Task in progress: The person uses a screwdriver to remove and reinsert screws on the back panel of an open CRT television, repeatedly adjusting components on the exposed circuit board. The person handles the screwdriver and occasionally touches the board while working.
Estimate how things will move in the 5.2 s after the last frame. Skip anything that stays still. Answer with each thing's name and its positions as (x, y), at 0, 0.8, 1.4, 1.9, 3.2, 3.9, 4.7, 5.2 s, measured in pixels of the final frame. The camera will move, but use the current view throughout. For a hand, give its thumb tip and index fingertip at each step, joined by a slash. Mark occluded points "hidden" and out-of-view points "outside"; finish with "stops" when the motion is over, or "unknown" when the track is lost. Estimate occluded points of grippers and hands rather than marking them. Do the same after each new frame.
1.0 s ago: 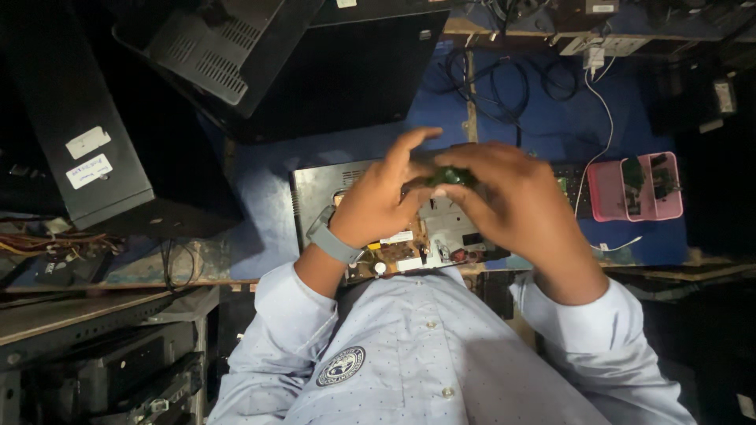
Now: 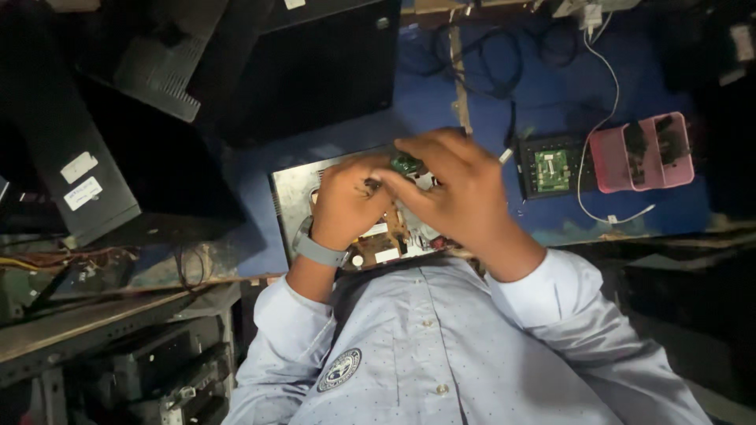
green-handled screwdriver: (404, 166) (371, 169) (357, 170) (360, 175) (369, 167) (360, 172) (357, 182) (357, 185)
left hand: (388, 185)/(392, 161) (375, 183)/(368, 169) (372, 177)/(361, 171) (378, 184)/(367, 173) (382, 173)/(367, 159) (370, 185)/(358, 165) (369, 191)/(360, 166) (367, 197)/(351, 178)
right hand: (380, 179)/(402, 145) (361, 190)/(361, 153) (377, 177)/(343, 149) (374, 184)/(346, 156) (365, 184)/(360, 135) (358, 189)/(343, 157) (361, 196)/(342, 170) (389, 166)/(359, 145)

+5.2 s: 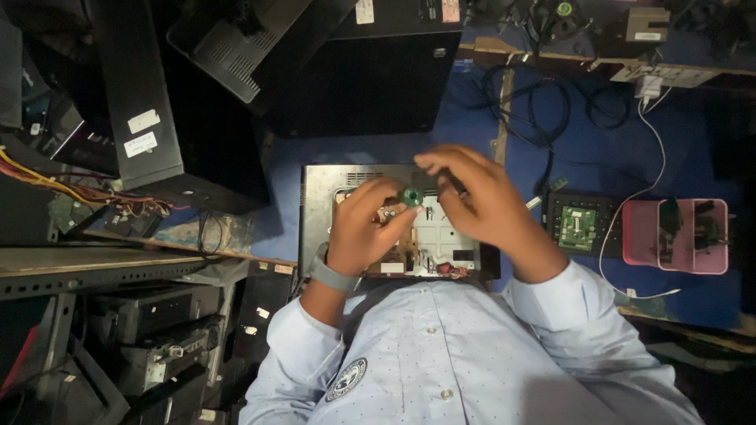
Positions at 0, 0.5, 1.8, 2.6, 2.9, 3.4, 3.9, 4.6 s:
green-handled screwdriver: (409, 198) (373, 214) (308, 220) (287, 230) (284, 233) (280, 237) (279, 241) (263, 243)
left hand: (415, 211)/(405, 190) (397, 219)/(378, 200) (302, 222)/(299, 224) (279, 232)/(283, 233) (276, 235)/(279, 238) (270, 236)/(280, 239) (269, 240)/(278, 248) (256, 248)/(262, 246)
right hand: (445, 188)/(421, 162) (416, 225)/(411, 200) (519, 275)/(516, 270) (515, 256)/(515, 247) (515, 255)/(521, 242) (506, 246)/(510, 234) (503, 244)/(508, 227) (514, 241)/(517, 237)

